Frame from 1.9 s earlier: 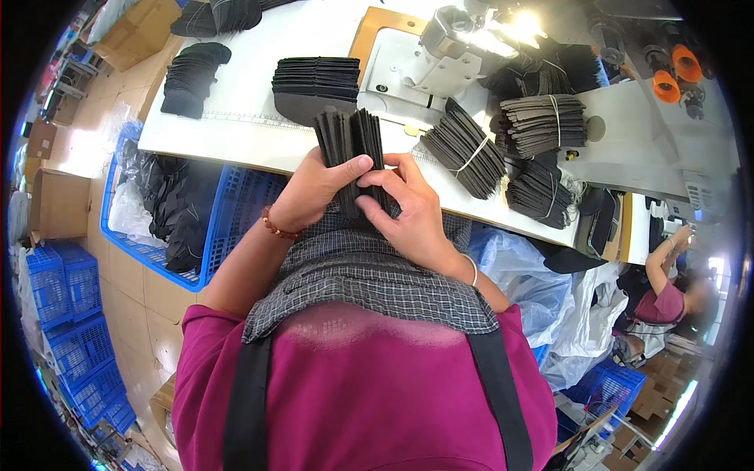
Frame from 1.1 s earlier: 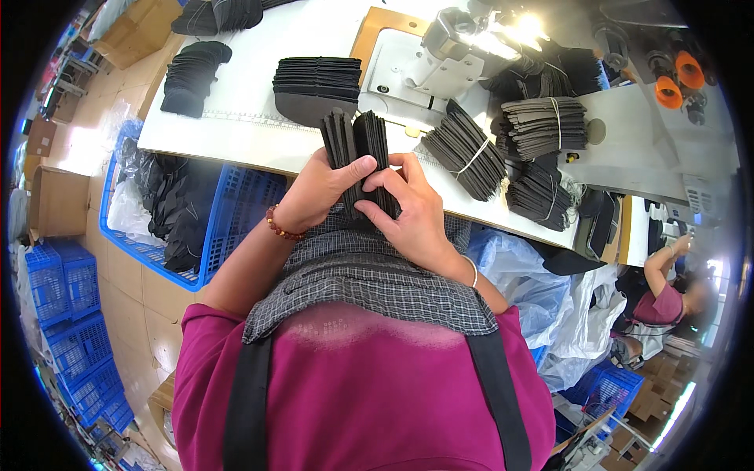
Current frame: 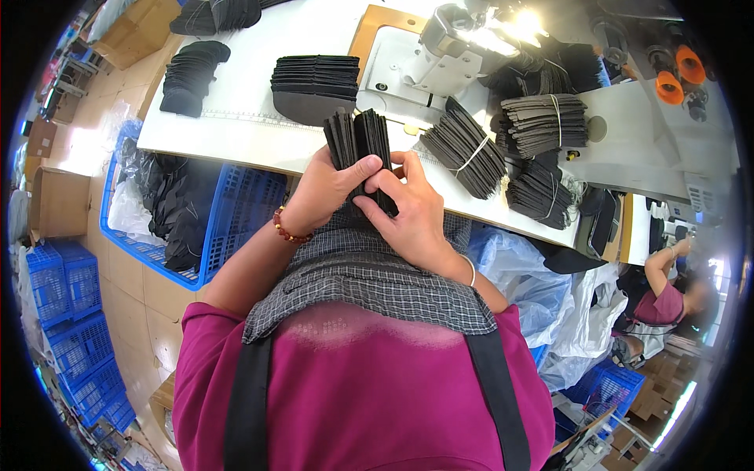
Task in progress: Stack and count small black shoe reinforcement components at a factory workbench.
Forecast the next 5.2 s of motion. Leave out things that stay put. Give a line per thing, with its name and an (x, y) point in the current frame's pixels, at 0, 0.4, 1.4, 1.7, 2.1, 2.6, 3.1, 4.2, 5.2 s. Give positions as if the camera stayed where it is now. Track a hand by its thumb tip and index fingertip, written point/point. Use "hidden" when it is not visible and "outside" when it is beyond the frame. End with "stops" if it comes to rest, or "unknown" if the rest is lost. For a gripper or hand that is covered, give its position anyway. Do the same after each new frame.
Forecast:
left hand: (373, 158)/(376, 155) (368, 152)/(372, 152) (368, 155)/(374, 154) (372, 154)/(376, 152) (369, 152)/(375, 152) (367, 149)/(376, 154) (372, 154)/(380, 152) (357, 144)/(381, 156) (353, 145)/(370, 143)
right hand: (362, 201)/(373, 188) (367, 197)/(373, 190) (366, 200)/(370, 187) (368, 202)/(374, 190) (366, 196)/(372, 187) (373, 194)/(373, 185) (363, 200)/(374, 183) (371, 198)/(370, 186) (353, 208)/(364, 168)

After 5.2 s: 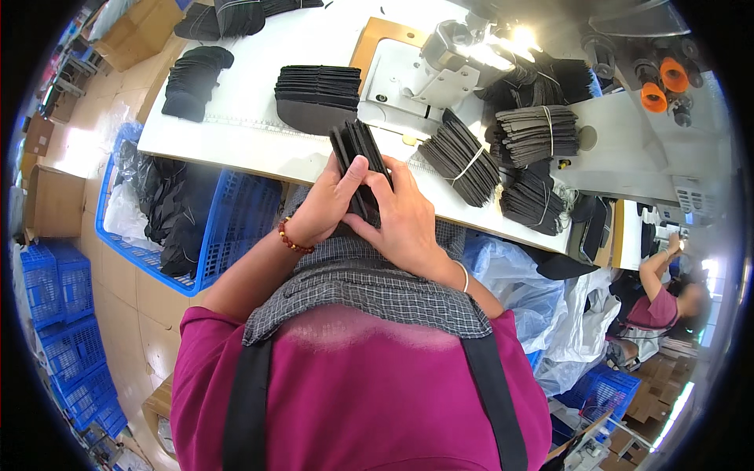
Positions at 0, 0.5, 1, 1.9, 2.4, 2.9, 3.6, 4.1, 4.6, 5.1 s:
stack of black reinforcement pieces: (359, 157) (371, 143) (373, 133) (290, 113) (289, 103) (294, 113) (289, 104) (309, 100) (247, 149) (174, 171)
pale rubber band: hidden hidden hidden hidden hidden hidden hidden (354, 112) (320, 151) (282, 144)
left hand: (354, 153)/(370, 152) (309, 144)/(313, 96) (312, 130)/(315, 87) (301, 135)/(301, 66) (284, 131)/(282, 71) (284, 144)/(298, 65) (293, 140)/(292, 65) (295, 138)/(301, 79) (199, 170)/(289, 113) (196, 203)/(232, 139)
right hand: (353, 215)/(366, 176) (391, 170)/(391, 133) (380, 165)/(390, 124) (298, 87)/(304, 75) (286, 118)/(317, 72) (302, 135)/(301, 78) (288, 92)/(311, 63) (371, 124)/(375, 118) (330, 144)/(333, 142) (411, 122)/(396, 138)

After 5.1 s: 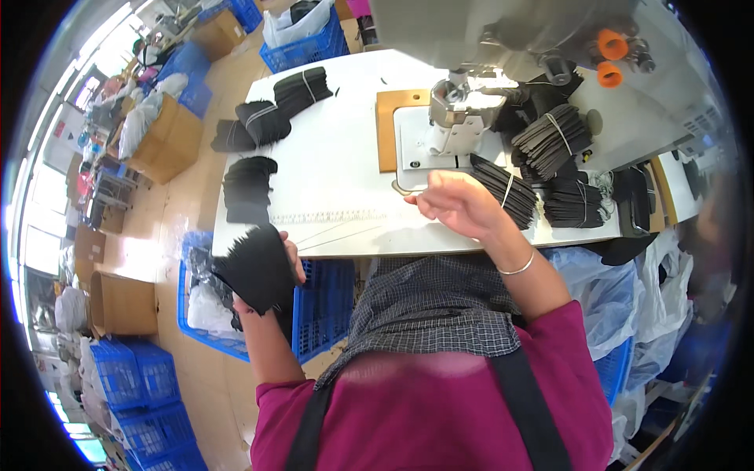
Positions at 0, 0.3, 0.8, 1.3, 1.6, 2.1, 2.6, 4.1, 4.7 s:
stack of black reinforcement pieces: (258, 268) (318, 225) (303, 254) (309, 323) (356, 226) (453, 206) (577, 195) stops
pale rubber band: (348, 228) (317, 280) (350, 268) (341, 264) (342, 235) (444, 238) (581, 201) (591, 192) (591, 192)
left hand: (286, 291)/(301, 232) (336, 249)/(309, 199) (293, 264)/(336, 213) (326, 314)/(330, 263) (363, 256)/(338, 211) (448, 240)/(429, 178) (479, 242)/(487, 205) (360, 115)/(347, 99) (324, 326)/(322, 317)
right hand: (443, 181)/(436, 198) (370, 324)/(338, 308) (399, 210)/(398, 211) (387, 202)/(335, 215) (381, 298)/(350, 253) (435, 270)/(486, 174) (588, 221)/(586, 168) (495, 247)/(489, 238) (403, 270)/(382, 250)

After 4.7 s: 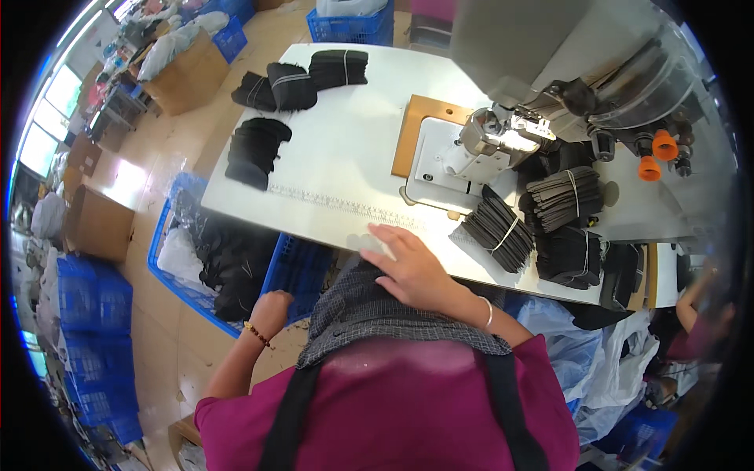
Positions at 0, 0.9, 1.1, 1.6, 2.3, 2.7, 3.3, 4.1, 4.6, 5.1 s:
bundle of black reinforcement pieces: (338, 68) (354, 149) (352, 164) (347, 186) (331, 193) (293, 189) (341, 183) (354, 197) (300, 231) (296, 249)
pale rubber band: (345, 67) (358, 150) (353, 164) (347, 170) (330, 193) (298, 173) hidden hidden hidden hidden
left hand: (290, 306)/(290, 297) (345, 163)/(346, 107) (345, 187)/(347, 112) (354, 212)/(336, 161) (330, 217)/(322, 171) (285, 197)/(303, 174) (353, 210)/(314, 156) (355, 243)/(339, 172) (261, 231)/(329, 210) (247, 236)/(304, 220)
right hand: (385, 277)/(370, 253) (386, 258)/(385, 252) (380, 247)/(376, 235) (351, 175)/(361, 177) (374, 178)/(376, 182) (330, 180)/(330, 185) (373, 205)/(399, 158) (364, 200)/(373, 177) (341, 216)/(324, 191) (310, 231)/(312, 225)

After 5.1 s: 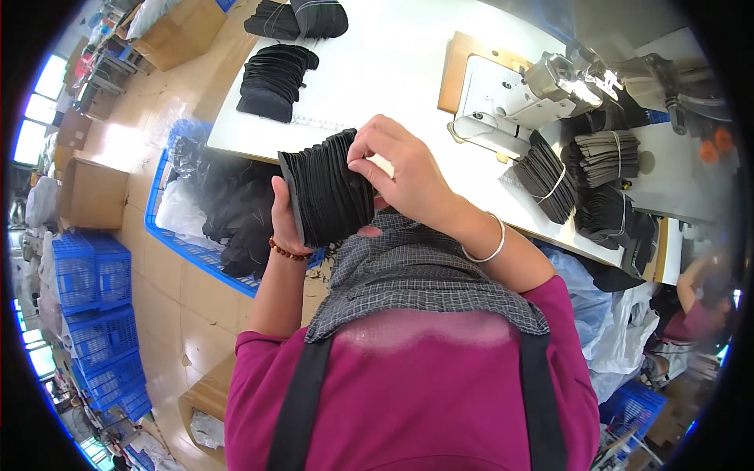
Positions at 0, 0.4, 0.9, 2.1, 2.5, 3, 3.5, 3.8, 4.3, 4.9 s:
bundle of black reinforcement pieces: (329, 188) (310, 178) (298, 168) (402, 144) (399, 144) (397, 136) (401, 141) (383, 142) (382, 140) (380, 165)
left hand: (269, 175)/(336, 155) (242, 170)/(321, 140) (239, 158)/(309, 133) (387, 173)/(393, 99) (382, 181)/(397, 97) (378, 181)/(388, 92) (377, 173)/(394, 90) (385, 180)/(374, 86) (339, 127)/(349, 98) (359, 172)/(385, 137)
right hand: (355, 165)/(358, 158) (357, 185)/(357, 183) (335, 175)/(332, 153) (408, 171)/(424, 121) (406, 161)/(410, 129) (396, 177)/(399, 177) (367, 229)/(371, 193) (393, 177)/(410, 105) (395, 176)/(407, 111) (395, 208)/(418, 143)

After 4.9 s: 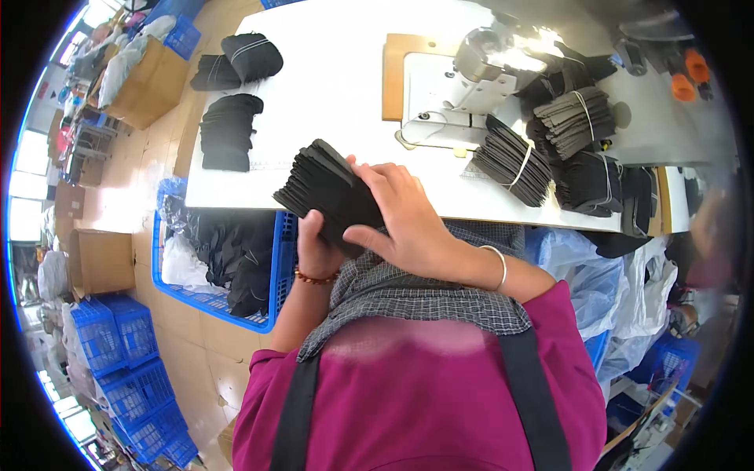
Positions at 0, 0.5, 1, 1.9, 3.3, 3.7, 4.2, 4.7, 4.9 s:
bundle of black reinforcement pieces: (330, 195) (353, 217) (349, 211) (345, 207) (339, 206) (340, 205) stops
left hand: (310, 207)/(335, 163) (308, 217)/(347, 193) (306, 210)/(344, 188) stops
right hand: (354, 233)/(358, 166) (376, 189)/(377, 177) (384, 182)/(373, 167) (379, 193)/(371, 178) (377, 196)/(371, 184) (378, 200)/(371, 183) (377, 198)/(375, 182) (376, 200)/(375, 186) (380, 200)/(376, 190)

